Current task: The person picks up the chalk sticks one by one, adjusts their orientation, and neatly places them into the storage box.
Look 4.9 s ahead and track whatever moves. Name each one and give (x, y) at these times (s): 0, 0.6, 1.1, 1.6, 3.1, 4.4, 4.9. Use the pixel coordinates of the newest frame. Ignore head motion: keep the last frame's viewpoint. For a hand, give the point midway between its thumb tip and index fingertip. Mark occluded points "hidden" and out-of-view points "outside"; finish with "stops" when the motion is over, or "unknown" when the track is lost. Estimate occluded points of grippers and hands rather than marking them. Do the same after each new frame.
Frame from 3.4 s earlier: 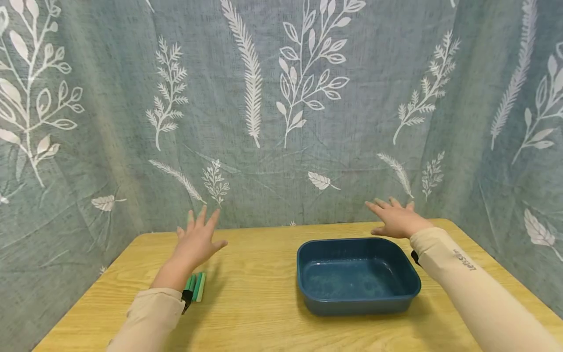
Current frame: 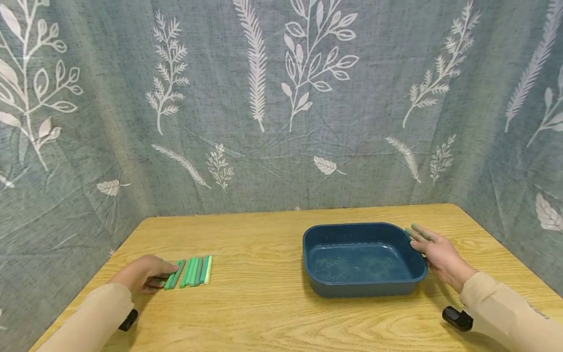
bright green chalk stick: (172, 276) (169, 276) (175, 269) (181, 262) (220, 252) (278, 241) (299, 230)

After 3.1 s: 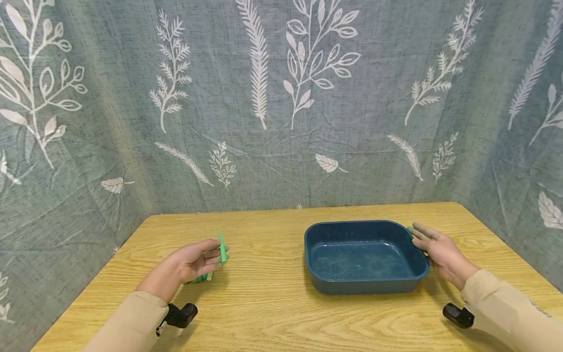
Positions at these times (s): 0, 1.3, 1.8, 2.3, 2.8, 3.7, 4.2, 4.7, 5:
bright green chalk stick: (223, 249) (281, 238) (302, 227) (322, 221) (347, 224) (379, 232) (384, 239) (394, 255) (395, 257)
left hand: (216, 239) (269, 229) (289, 221) (308, 214) (334, 215) (367, 225) (372, 234) (379, 249) (379, 250)

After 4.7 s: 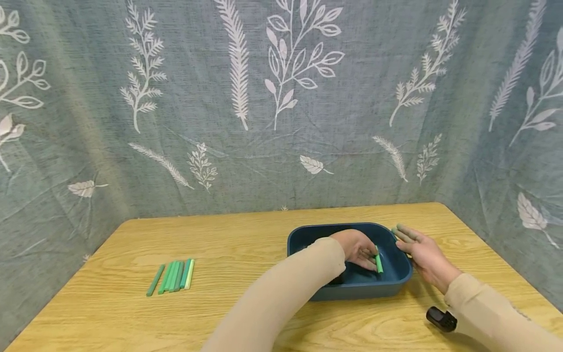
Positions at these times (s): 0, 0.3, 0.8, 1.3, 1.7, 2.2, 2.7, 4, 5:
left hand: (364, 252) (364, 254) (358, 243) (335, 224) (313, 224) (284, 231) (258, 232) (190, 239) (137, 253)

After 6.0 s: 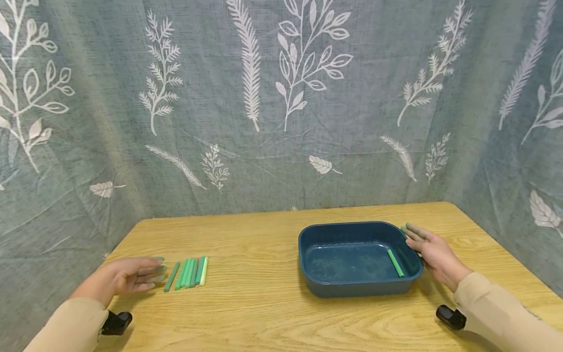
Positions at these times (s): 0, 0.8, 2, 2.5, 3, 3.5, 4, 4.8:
dull green chalk stick: (172, 277) (171, 277) (169, 277) (174, 271) (179, 267) (208, 259) (229, 254) (253, 248)
left hand: (156, 260) (166, 266) (167, 268) unknown

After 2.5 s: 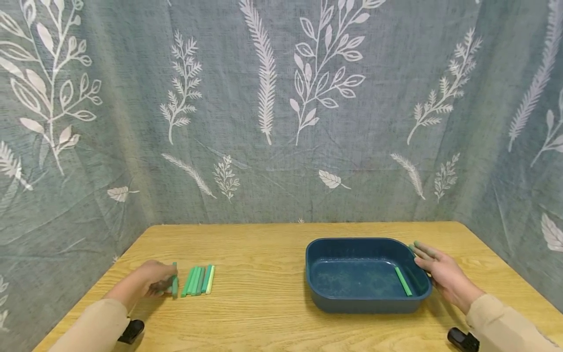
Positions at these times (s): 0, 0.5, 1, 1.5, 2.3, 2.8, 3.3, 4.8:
dull green chalk stick: (184, 277) (189, 272) (217, 266) (238, 262) (262, 258) (276, 253) (300, 245) (369, 236)

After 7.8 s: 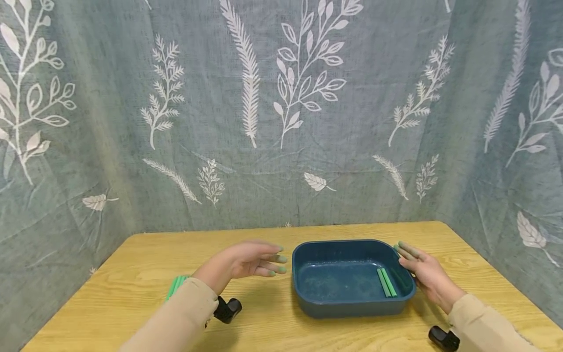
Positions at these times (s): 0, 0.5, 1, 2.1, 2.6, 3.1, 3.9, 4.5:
left hand: (269, 246) (242, 250) (216, 254) (167, 261) (159, 272) (159, 283) (163, 289) (159, 290)

